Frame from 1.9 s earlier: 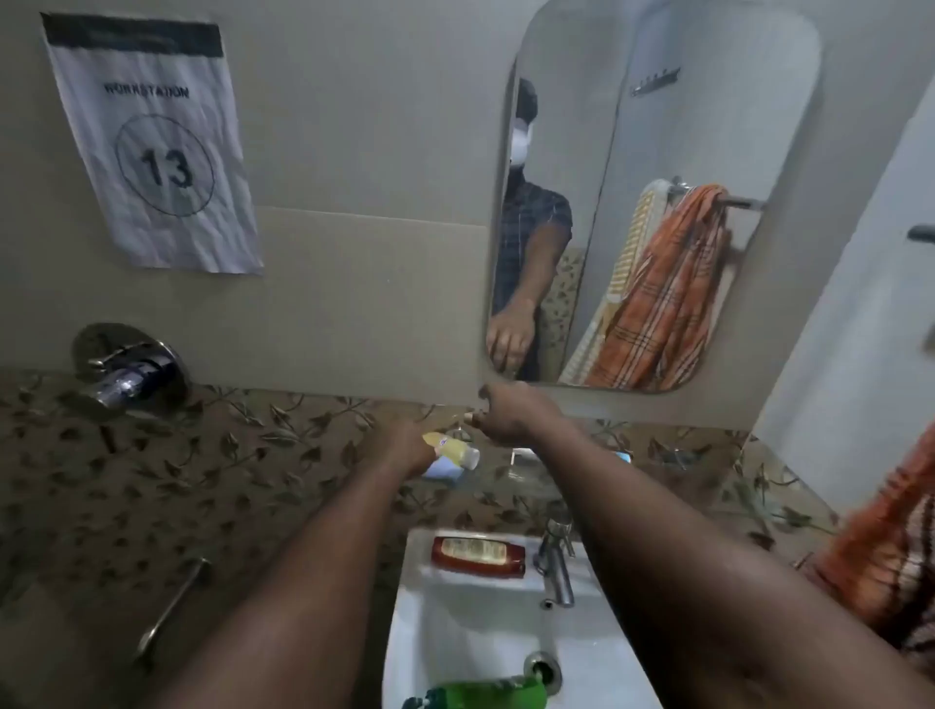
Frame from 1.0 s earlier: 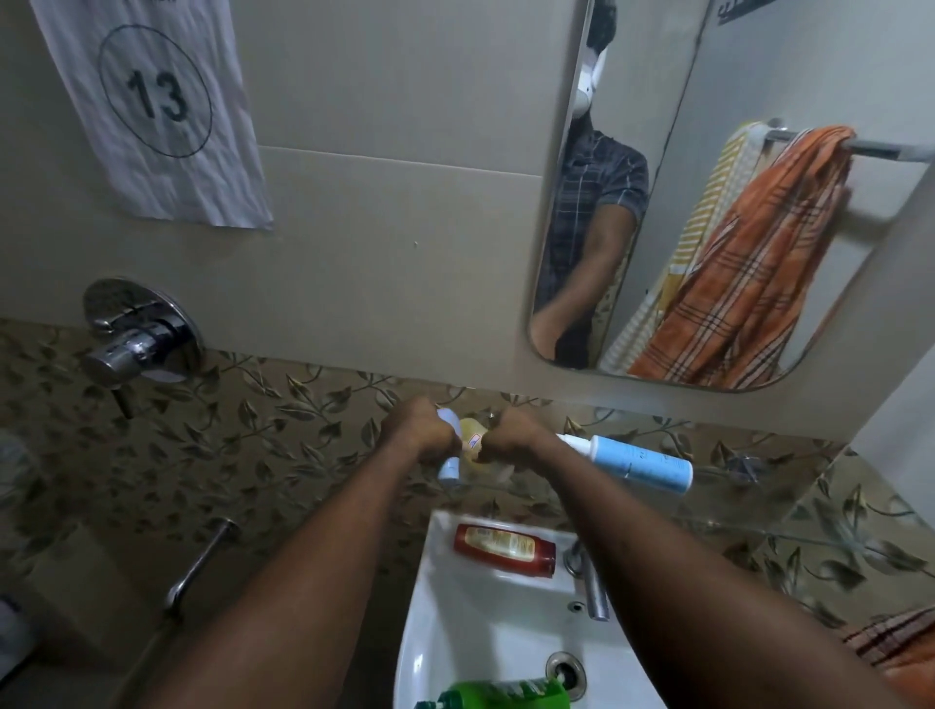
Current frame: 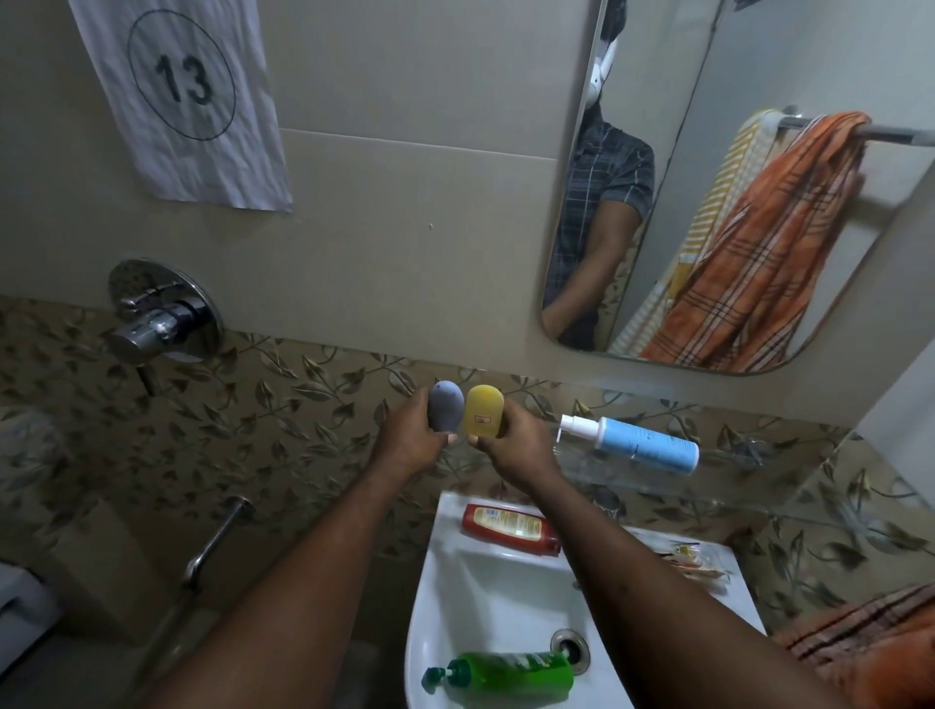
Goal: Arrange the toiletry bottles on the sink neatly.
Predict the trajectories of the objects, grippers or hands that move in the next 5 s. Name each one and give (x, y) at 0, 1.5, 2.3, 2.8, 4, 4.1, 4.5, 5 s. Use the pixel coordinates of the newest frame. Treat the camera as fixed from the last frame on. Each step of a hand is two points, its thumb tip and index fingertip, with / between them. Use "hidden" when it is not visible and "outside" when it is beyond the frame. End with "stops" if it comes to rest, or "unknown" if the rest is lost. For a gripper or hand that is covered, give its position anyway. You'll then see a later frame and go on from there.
blue pump bottle: (638, 443) (561, 397) (538, 404) stops
green pump bottle: (507, 674) (507, 674) (507, 674) (507, 674) (509, 681) (514, 683) (558, 681) (710, 576)
left hand: (451, 438)/(437, 390) (553, 441)/(540, 407) (514, 463)/(511, 461) (514, 473)/(512, 479) outside/(477, 671) outside/(479, 669) (536, 665)/(568, 627) (688, 588)/(672, 528)
right hand: (468, 437)/(485, 411) (547, 418)/(555, 393) (523, 432)/(538, 390) (523, 436)/(539, 392) outside/(518, 684) outside/(521, 700) outside/(571, 639) (661, 593)/(724, 582)

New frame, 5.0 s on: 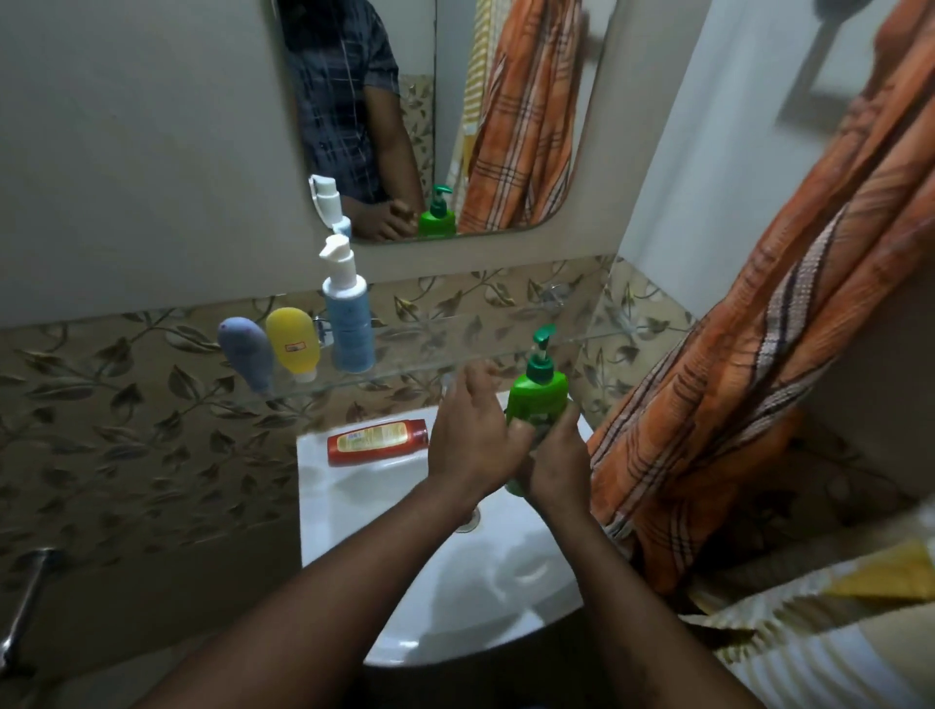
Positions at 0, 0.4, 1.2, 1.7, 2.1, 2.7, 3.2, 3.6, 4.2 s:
green pump bottle: (536, 406) (567, 295) (604, 256) (603, 258) (601, 269) stops
red conditioner bottle: (375, 440) (375, 440) (375, 440) (375, 440) (375, 440) (375, 440) (363, 439) (367, 451) (465, 401)
left hand: (520, 423)/(498, 380) (559, 317)/(544, 295) (600, 294)/(579, 267) (595, 304)/(572, 280) (568, 329)/(560, 318) (409, 438)/(411, 435) (371, 484)/(353, 460) (371, 458)/(364, 467) (490, 420)/(467, 414)
right hand: (505, 436)/(549, 407) (564, 325)/(601, 283) (593, 299)/(620, 267) (587, 313)/(620, 272) (571, 339)/(582, 323) (415, 452)/(412, 441) (386, 454)/(379, 419) (389, 482)/(397, 444) (475, 441)/(476, 397)

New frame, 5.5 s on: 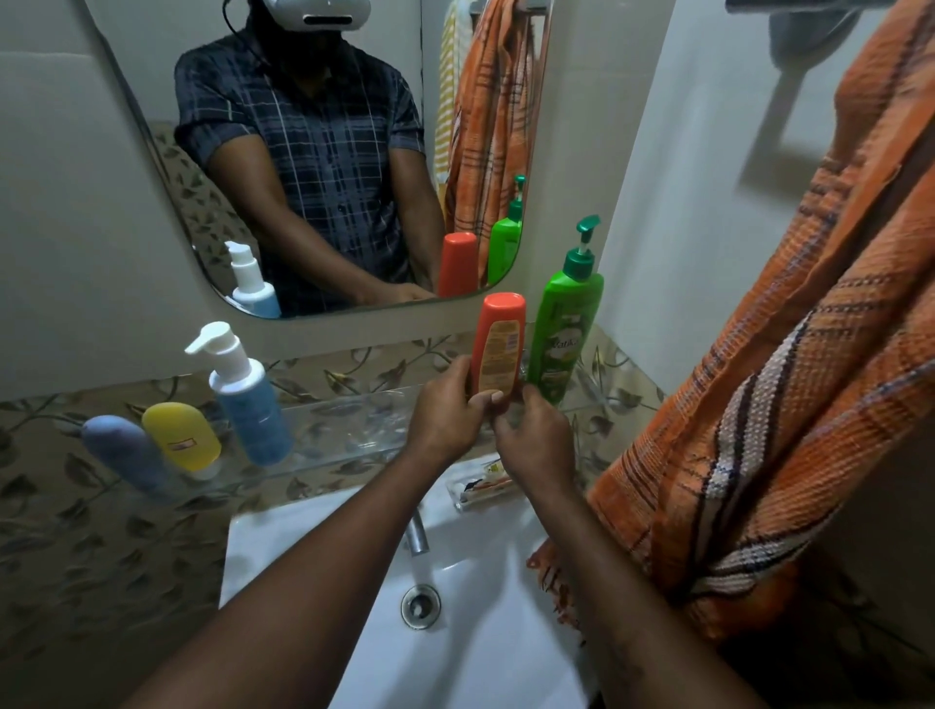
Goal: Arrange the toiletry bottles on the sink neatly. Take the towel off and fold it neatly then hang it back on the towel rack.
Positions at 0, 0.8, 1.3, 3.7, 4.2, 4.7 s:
orange plaid towel: (789, 351) (789, 351) (789, 351) outside outside hidden
left hand: (496, 393)/(483, 366) (499, 397)/(463, 372) (543, 388)/(518, 372) outside outside outside
right hand: (496, 406)/(511, 390) (503, 430)/(530, 393) (581, 443)/(584, 424) outside outside outside

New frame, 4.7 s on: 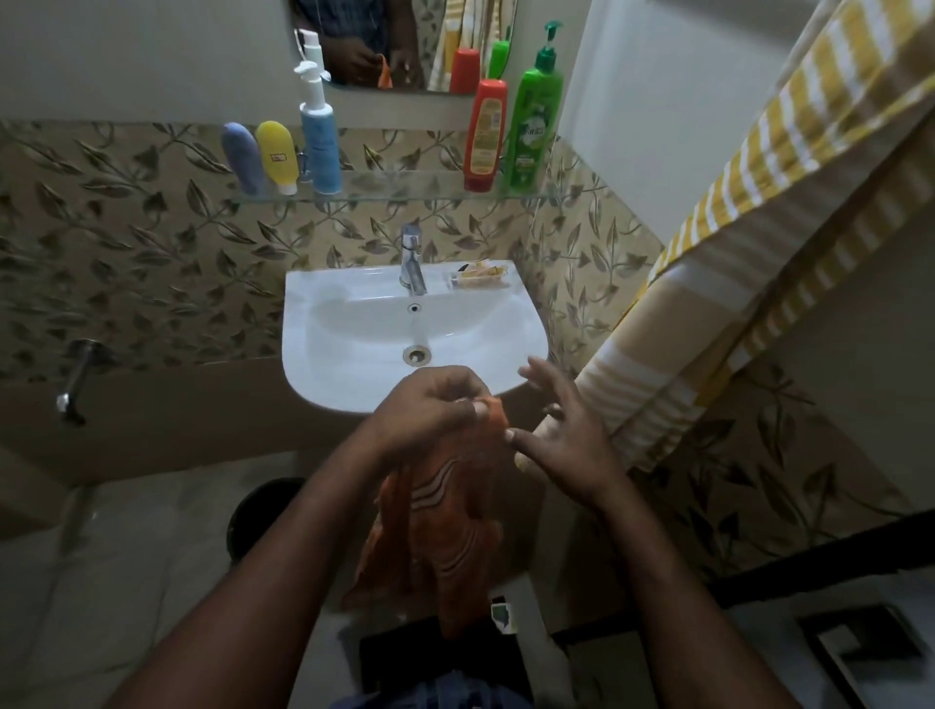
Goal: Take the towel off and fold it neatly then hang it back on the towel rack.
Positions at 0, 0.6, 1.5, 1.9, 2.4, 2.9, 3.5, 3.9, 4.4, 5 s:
orange plaid towel: (441, 519) (437, 548) (455, 512) (466, 520) (471, 495) (484, 514) (496, 505) (460, 517) (490, 494) (489, 510)
left hand: (484, 406)/(489, 407) (445, 437)/(463, 427) (434, 391)/(448, 398) (502, 423)/(495, 406) (476, 412)/(465, 411) (534, 414)/(517, 385) (495, 401)/(501, 413) (498, 379)/(479, 391) (471, 409)/(469, 417) (496, 421)/(487, 437)
right hand: (504, 434)/(527, 367) (474, 457)/(495, 448) (512, 462)/(515, 460) (528, 403)/(523, 406) (553, 400)/(554, 393) (520, 380)/(533, 382) (555, 345)/(550, 363) (485, 385)/(490, 401) (570, 357)/(565, 364) (530, 361)/(535, 378)

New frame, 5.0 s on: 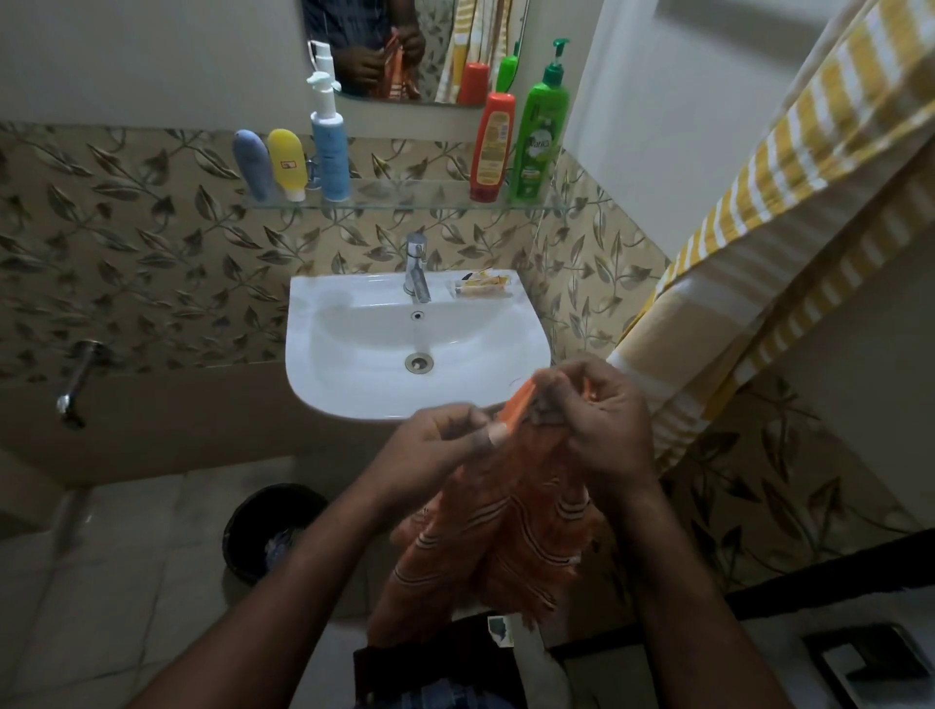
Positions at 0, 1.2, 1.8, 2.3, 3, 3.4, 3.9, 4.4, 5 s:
orange plaid towel: (497, 519) (511, 497) (497, 510) (461, 537) (447, 542) (469, 502) (473, 525) (471, 539) (485, 520)
left hand: (503, 430)/(493, 446) (482, 404)/(482, 413) (499, 413)/(488, 418) (469, 393)/(468, 403) (473, 398)/(470, 408) (453, 404)/(456, 406) (486, 408)/(480, 417) (492, 422)/(498, 424) (467, 423)/(467, 430)
right hand: (538, 370)/(542, 387) (554, 363)/(574, 386) (528, 368)/(527, 384) (462, 411)/(477, 417) (460, 419)/(482, 429) (524, 366)/(538, 391) (494, 389)/(497, 404) (475, 447)/(498, 422) (534, 405)/(537, 397)

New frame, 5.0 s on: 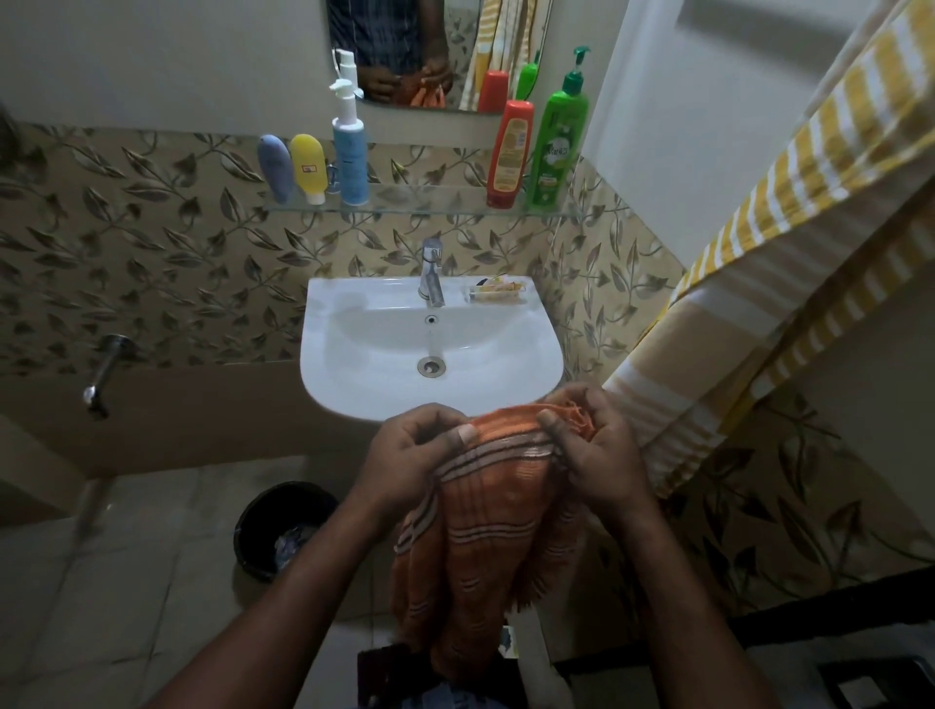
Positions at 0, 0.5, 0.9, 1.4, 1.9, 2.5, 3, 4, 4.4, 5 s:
orange plaid towel: (486, 526) (490, 530) (478, 539) (489, 517) (476, 518) (455, 550) (401, 579) (421, 541) (449, 562) (466, 566)
left hand: (472, 428)/(472, 435) (487, 454)/(481, 458) (490, 426)/(492, 429) (460, 427)/(462, 431) (455, 457)/(457, 459) (387, 411)/(408, 411) (415, 421)/(439, 408) (370, 444)/(395, 443) (460, 443)/(469, 429) (451, 406)/(457, 455)
right hand: (540, 412)/(544, 404) (534, 401)/(539, 402) (486, 451)/(490, 429) (535, 424)/(538, 404) (521, 426)/(511, 414) (450, 495)/(445, 486) (447, 427)/(462, 443) (496, 440)/(490, 432) (471, 433)/(462, 420) (535, 373)/(522, 392)

